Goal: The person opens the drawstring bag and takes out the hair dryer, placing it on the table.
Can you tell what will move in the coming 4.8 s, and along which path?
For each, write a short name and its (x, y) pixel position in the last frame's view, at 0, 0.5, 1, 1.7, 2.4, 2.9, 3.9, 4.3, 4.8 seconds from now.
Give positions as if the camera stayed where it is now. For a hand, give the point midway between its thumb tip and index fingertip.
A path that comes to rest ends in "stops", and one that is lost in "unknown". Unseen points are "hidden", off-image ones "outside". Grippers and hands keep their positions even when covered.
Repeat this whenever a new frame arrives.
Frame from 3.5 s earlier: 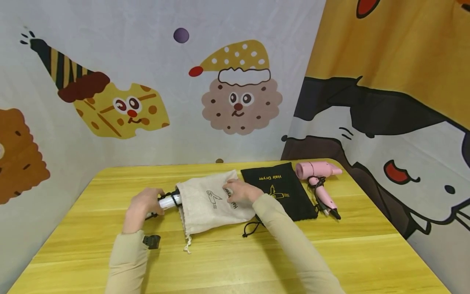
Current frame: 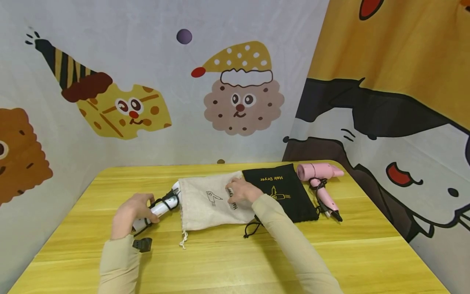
white hair dryer: (172, 201) (170, 201) (168, 201) (163, 201) (160, 200) (154, 196) (145, 189) stops
left hand: (156, 213) (154, 215) (152, 216) (147, 217) (145, 215) (139, 212) (131, 207) (130, 205) (133, 208)
right hand: (227, 196) (227, 196) (227, 196) (227, 196) (209, 203) (212, 212) (220, 204) (225, 201) (227, 201)

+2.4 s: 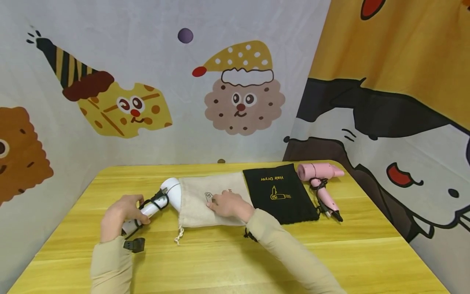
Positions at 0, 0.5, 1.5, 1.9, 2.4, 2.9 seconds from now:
white hair dryer: (161, 200) (155, 196) (146, 189) (144, 185) (144, 186) (147, 187)
left hand: (146, 215) (139, 212) (131, 206) (131, 204) (134, 208) (138, 209)
right hand: (210, 202) (213, 212) (221, 204) (225, 201) stops

